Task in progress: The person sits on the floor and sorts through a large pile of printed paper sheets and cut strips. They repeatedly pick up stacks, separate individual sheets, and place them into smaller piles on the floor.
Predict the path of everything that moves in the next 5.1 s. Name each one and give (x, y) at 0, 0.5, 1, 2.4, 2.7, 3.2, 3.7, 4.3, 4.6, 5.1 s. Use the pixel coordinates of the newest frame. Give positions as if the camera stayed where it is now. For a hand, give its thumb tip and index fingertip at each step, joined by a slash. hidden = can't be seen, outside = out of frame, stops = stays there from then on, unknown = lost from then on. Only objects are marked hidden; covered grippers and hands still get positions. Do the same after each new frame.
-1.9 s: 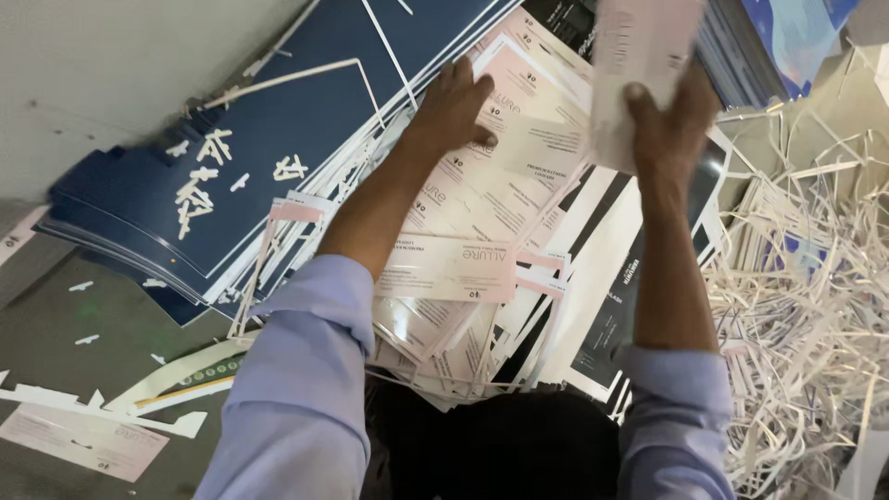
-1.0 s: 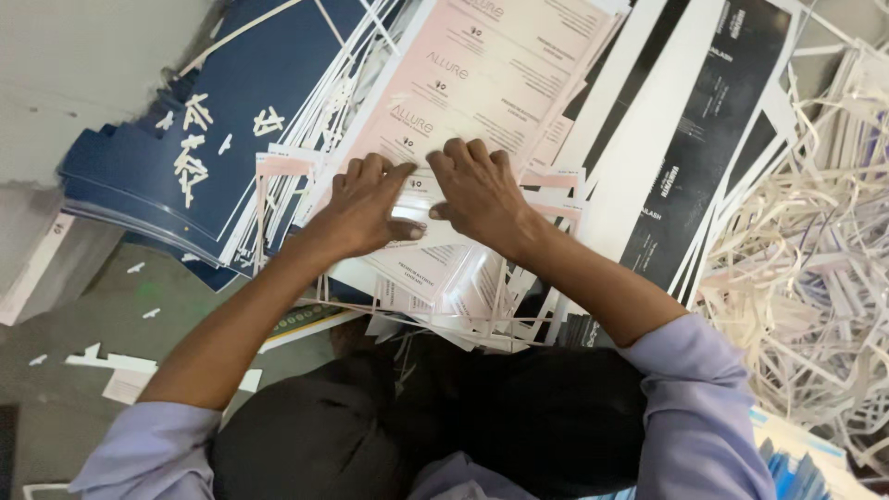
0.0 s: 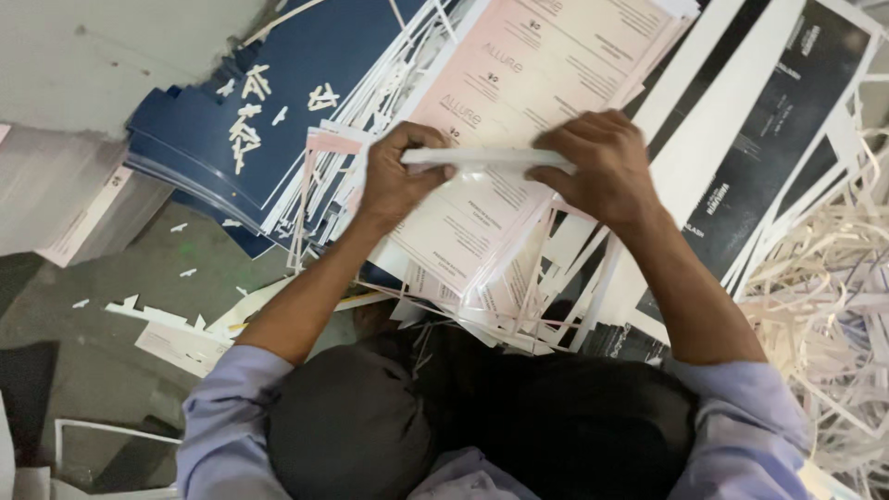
stack of pink Allure cards: (486, 160) (456, 160) (258, 216) outside hidden hidden hidden hidden hidden hidden
batch of large pink die-cut sheets: (521, 111) (521, 111) (521, 111) (521, 111) (521, 111) (495, 124) (487, 112) (487, 104) stops
left hand: (453, 171)/(437, 151) (449, 167)/(428, 138) (253, 215)/(234, 171) outside (241, 220)/(227, 184) (404, 227)/(454, 209) (406, 204)/(460, 198) (425, 197)/(454, 182) (415, 181)/(451, 161) (434, 206)/(464, 184)
right hand: (531, 170)/(539, 150) (520, 167)/(552, 143) (387, 184)/(400, 151) (2, 245)/outside (405, 226)/(415, 222) (565, 174)/(576, 156) (556, 176)/(570, 151) (550, 196)/(546, 195) (537, 206)/(538, 197) (508, 190)/(495, 174)

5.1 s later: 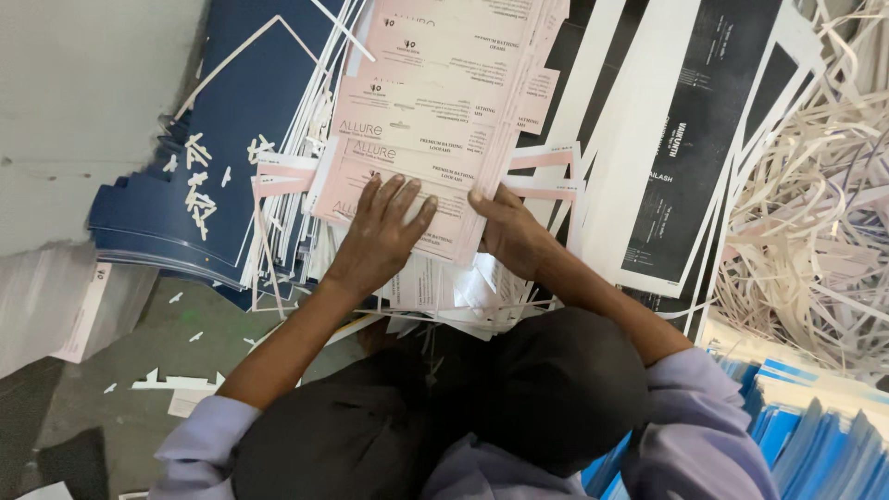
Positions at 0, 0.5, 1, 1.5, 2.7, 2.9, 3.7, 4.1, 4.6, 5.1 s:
batch of large pink die-cut sheets: (438, 104) (436, 103) (459, 112) (479, 113) (479, 132) (481, 133) (485, 153) (486, 159) (486, 164) (485, 168)
pink Allure header card with hang slots: (424, 118) (424, 118) (454, 102) (458, 92) (437, 94) (438, 96) (410, 99) stops
left hand: (409, 224)/(431, 196) (418, 231)/(443, 208) (381, 188)/(350, 151) (419, 187)/(401, 165) (429, 208)/(393, 154) (400, 197)/(365, 195) (526, 167)/(552, 157) (523, 155)/(552, 144) (529, 167)/(549, 143) (527, 167)/(547, 146)
right hand: (474, 190)/(461, 176) (465, 201)/(454, 180) (490, 175)/(492, 160) (516, 166)/(514, 160) (494, 232)/(503, 219) (485, 223)/(493, 212) (483, 237)/(485, 223) (479, 250)/(482, 226) (502, 276)/(504, 268) (501, 293)/(502, 284)

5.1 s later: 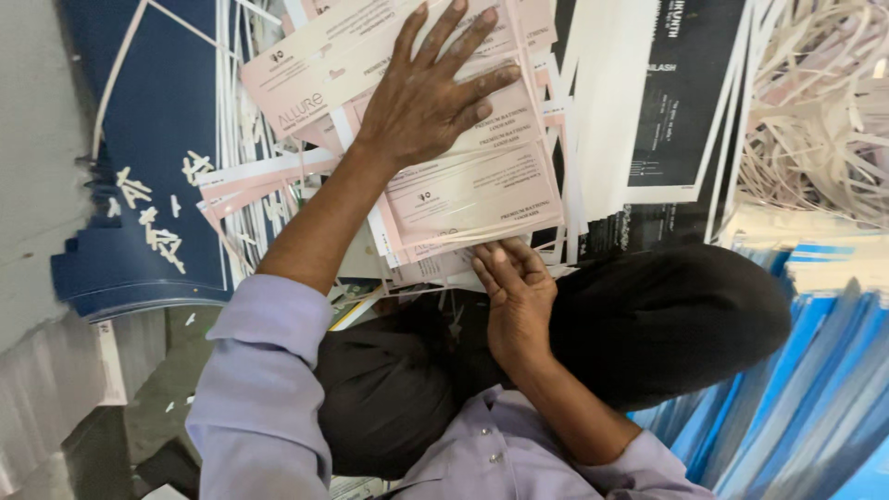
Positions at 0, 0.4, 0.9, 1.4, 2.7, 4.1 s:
batch of large pink die-cut sheets: (451, 118) (450, 112) (438, 103) (424, 106) (423, 92) (422, 94)
left hand: (498, 107)/(517, 72) (494, 108)/(520, 69) (496, 95)/(501, 72) (485, 78)/(497, 68) (519, 146)/(514, 60) (378, 284)/(379, 252)
right hand: (500, 253)/(501, 240) (495, 239)/(508, 222) (481, 192)/(486, 172) (479, 207)/(471, 171) (470, 245)/(458, 209) (531, 173)/(526, 166)

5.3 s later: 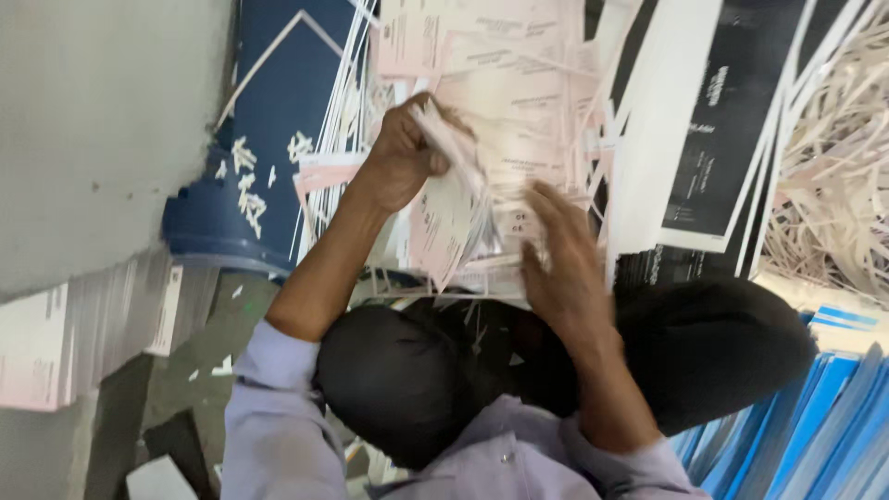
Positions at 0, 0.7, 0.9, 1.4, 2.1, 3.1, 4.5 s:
batch of large pink die-cut sheets: (514, 125) (524, 117) (527, 96) (524, 87) (538, 118) (496, 101) (496, 101)
bundle of pink Allure cards with trim strips: (451, 174) (390, 153) (291, 149) (276, 86) outside (193, 226) (256, 191)
left hand: (450, 160)/(449, 132) (386, 146)/(377, 150) (272, 125)/(213, 131) (170, 20)/outside (27, 135)/outside (144, 291)/(107, 267) (238, 242)/(206, 234)
right hand: (522, 243)/(527, 189) (472, 207)/(468, 170) (485, 198)/(470, 163) (520, 183)/(501, 143) (424, 182)/(429, 178) (285, 177)/(257, 129) (285, 164)/(278, 148)

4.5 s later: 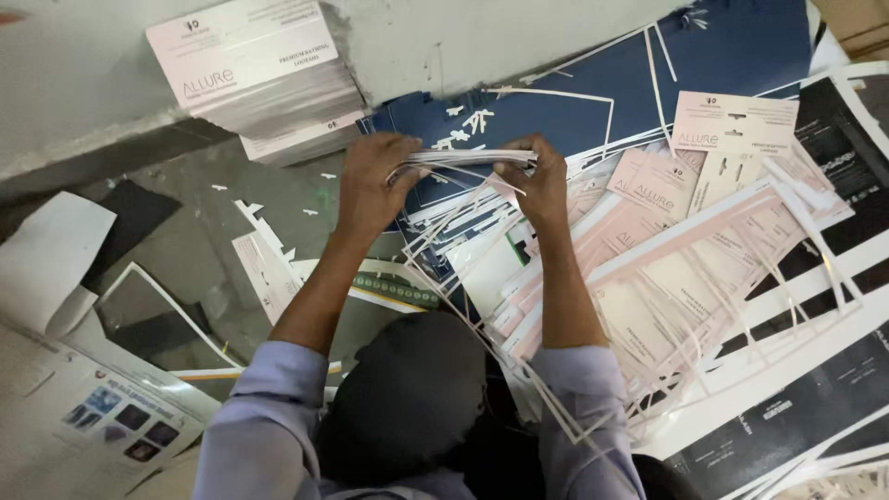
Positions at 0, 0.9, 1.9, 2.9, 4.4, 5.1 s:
bundle of pink Allure cards with trim strips: (465, 158) (455, 147) (486, 154) (455, 152) (471, 153) (486, 156)
left hand: (418, 172)/(414, 146) (216, 210)/(216, 204) (452, 155)/(455, 151) (296, 254)/(288, 226) (453, 158)/(459, 144) (465, 168)/(457, 157)
right hand: (492, 165)/(505, 153) (495, 160)/(503, 152) (489, 171)/(495, 155) (491, 164)/(499, 153) (518, 161)/(526, 143) (557, 156)/(582, 136)

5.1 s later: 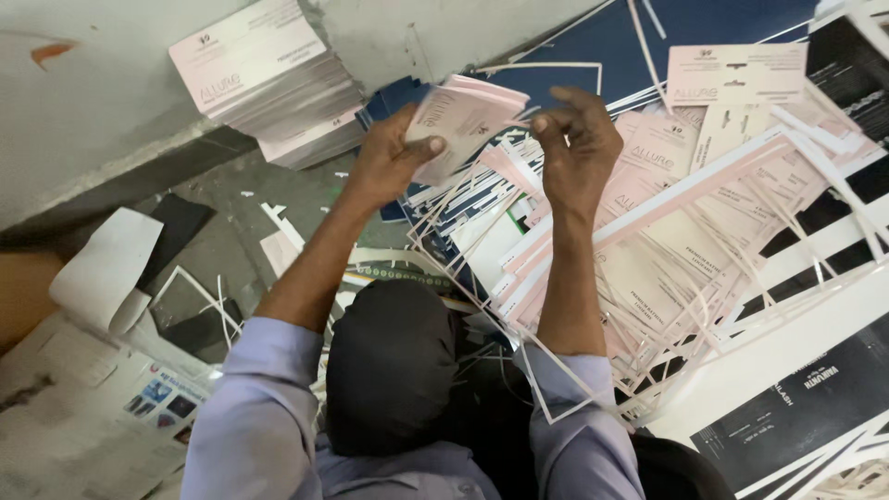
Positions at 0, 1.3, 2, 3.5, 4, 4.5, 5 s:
bundle of pink Allure cards with trim strips: (465, 125) (604, 162) (628, 158) (607, 133) (465, 143) (458, 139) (240, 94)
left hand: (446, 138)/(439, 130) (568, 191)/(560, 165) (527, 177)/(523, 186) (547, 173)/(536, 149) (423, 152)/(411, 130) (427, 147)/(412, 130) (200, 119)/(164, 115)
right hand: (533, 116)/(554, 93) (610, 164)/(610, 147) (639, 166)/(650, 149) (616, 153)/(629, 124) (527, 152)/(529, 134) (510, 142)/(510, 127) (324, 86)/(331, 79)

